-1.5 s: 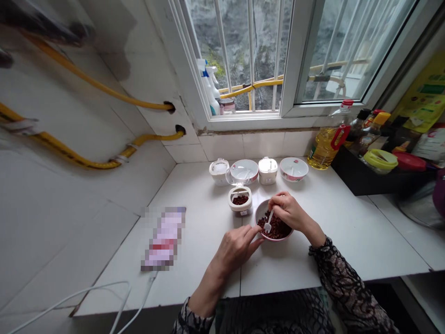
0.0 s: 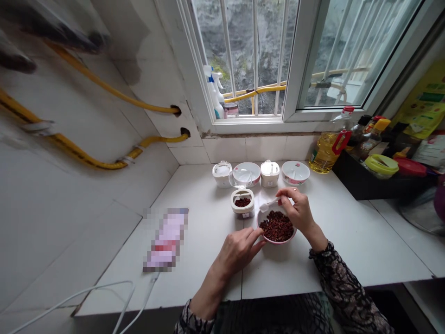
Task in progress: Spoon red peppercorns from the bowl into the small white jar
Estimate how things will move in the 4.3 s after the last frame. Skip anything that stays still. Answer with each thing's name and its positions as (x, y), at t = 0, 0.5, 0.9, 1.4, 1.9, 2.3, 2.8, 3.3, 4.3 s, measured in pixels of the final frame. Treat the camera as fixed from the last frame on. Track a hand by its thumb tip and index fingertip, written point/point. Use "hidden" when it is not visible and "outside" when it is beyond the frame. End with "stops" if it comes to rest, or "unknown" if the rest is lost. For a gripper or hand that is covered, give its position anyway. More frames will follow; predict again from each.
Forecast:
small white plastic spoon: (270, 204) (270, 217) (271, 214) (251, 199) (270, 223) (272, 216) (270, 209) (252, 200) (270, 213)
right hand: (280, 195)/(273, 198) (280, 205)/(274, 209) (281, 202)/(277, 205) (263, 201)/(255, 203) (274, 208)/(271, 215) (281, 202)/(276, 206) (282, 197)/(278, 199) (264, 200)/(257, 203) (282, 203)/(276, 207)

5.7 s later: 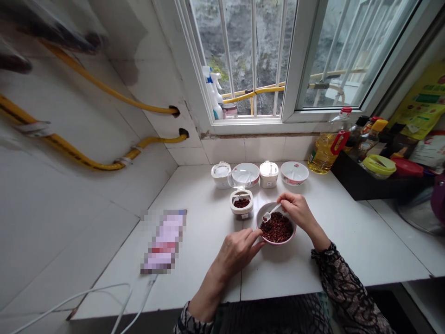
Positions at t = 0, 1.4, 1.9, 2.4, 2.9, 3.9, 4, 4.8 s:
small white plastic spoon: (271, 212) (268, 218) (270, 213) (252, 197) (269, 216) (270, 213) (268, 209) (269, 204)
right hand: (282, 202)/(277, 205) (276, 205)/(270, 210) (282, 202)/(276, 206) (265, 198)/(256, 199) (277, 205)/(271, 210) (281, 201)/(277, 204) (279, 199)/(276, 201) (280, 196)/(274, 199)

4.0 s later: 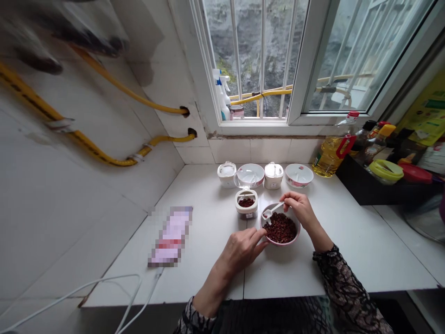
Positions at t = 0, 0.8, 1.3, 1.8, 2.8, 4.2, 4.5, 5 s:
small white plastic spoon: (273, 210) (273, 205) (272, 222) (274, 216) (269, 199) (271, 219) (275, 214) (276, 205)
right hand: (284, 200)/(280, 202) (285, 198)/(279, 200) (280, 209)/(274, 216) (286, 204)/(281, 207) (282, 193)/(276, 195) (280, 206)/(274, 211) (283, 202)/(279, 205) (285, 197)/(281, 198)

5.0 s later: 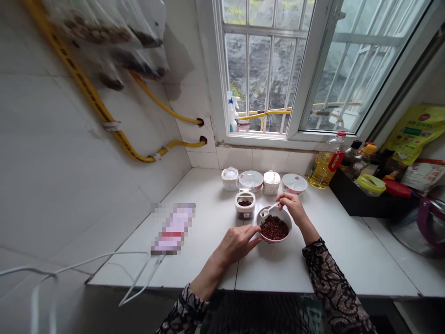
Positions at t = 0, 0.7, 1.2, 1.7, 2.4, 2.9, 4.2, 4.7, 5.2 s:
small white plastic spoon: (270, 208) (269, 209) (268, 219) (270, 210) (257, 198) (266, 219) (266, 203) (260, 199) (270, 217)
right hand: (280, 200)/(276, 202) (279, 200)/(275, 202) (276, 208)/(272, 211) (279, 202)/(276, 203) (269, 199)/(264, 200) (273, 208)/(269, 212) (277, 198)/(273, 199) (273, 199)/(268, 199) (277, 206)/(271, 208)

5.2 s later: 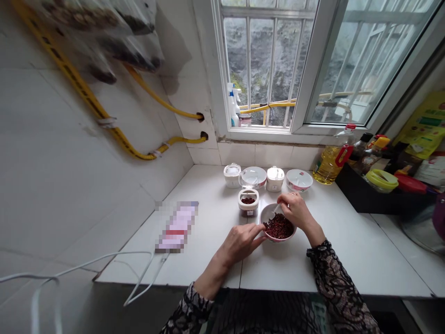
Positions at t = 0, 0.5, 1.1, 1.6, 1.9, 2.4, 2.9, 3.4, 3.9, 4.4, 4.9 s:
small white plastic spoon: (274, 214) (273, 214) (274, 214) (273, 213) (264, 194) (274, 204) (271, 215) (274, 212) (261, 193) (275, 205) (271, 217)
right hand: (282, 203)/(276, 205) (283, 203)/(277, 206) (283, 202)/(277, 206) (283, 202)/(279, 204) (278, 191)/(274, 192) (284, 196)/(279, 198) (281, 205)/(275, 209) (284, 203)/(279, 204) (274, 193)/(269, 192) (285, 198)/(279, 200) (280, 206)/(275, 210)

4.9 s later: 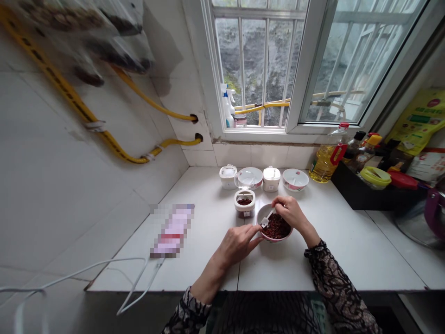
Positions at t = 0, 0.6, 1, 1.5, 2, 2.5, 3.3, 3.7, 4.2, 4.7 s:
small white plastic spoon: (268, 217) (268, 217) (270, 216) (270, 214) (267, 221) (271, 214) (265, 199) (268, 219) (270, 213) (266, 204)
right hand: (277, 206)/(272, 210) (276, 207)/(271, 211) (277, 205)/(272, 210) (280, 204)/(275, 206) (274, 209)/(269, 215) (281, 203)/(276, 205) (278, 195)/(271, 196) (273, 207)/(269, 212) (280, 203)/(275, 206) (277, 197)/(273, 198)

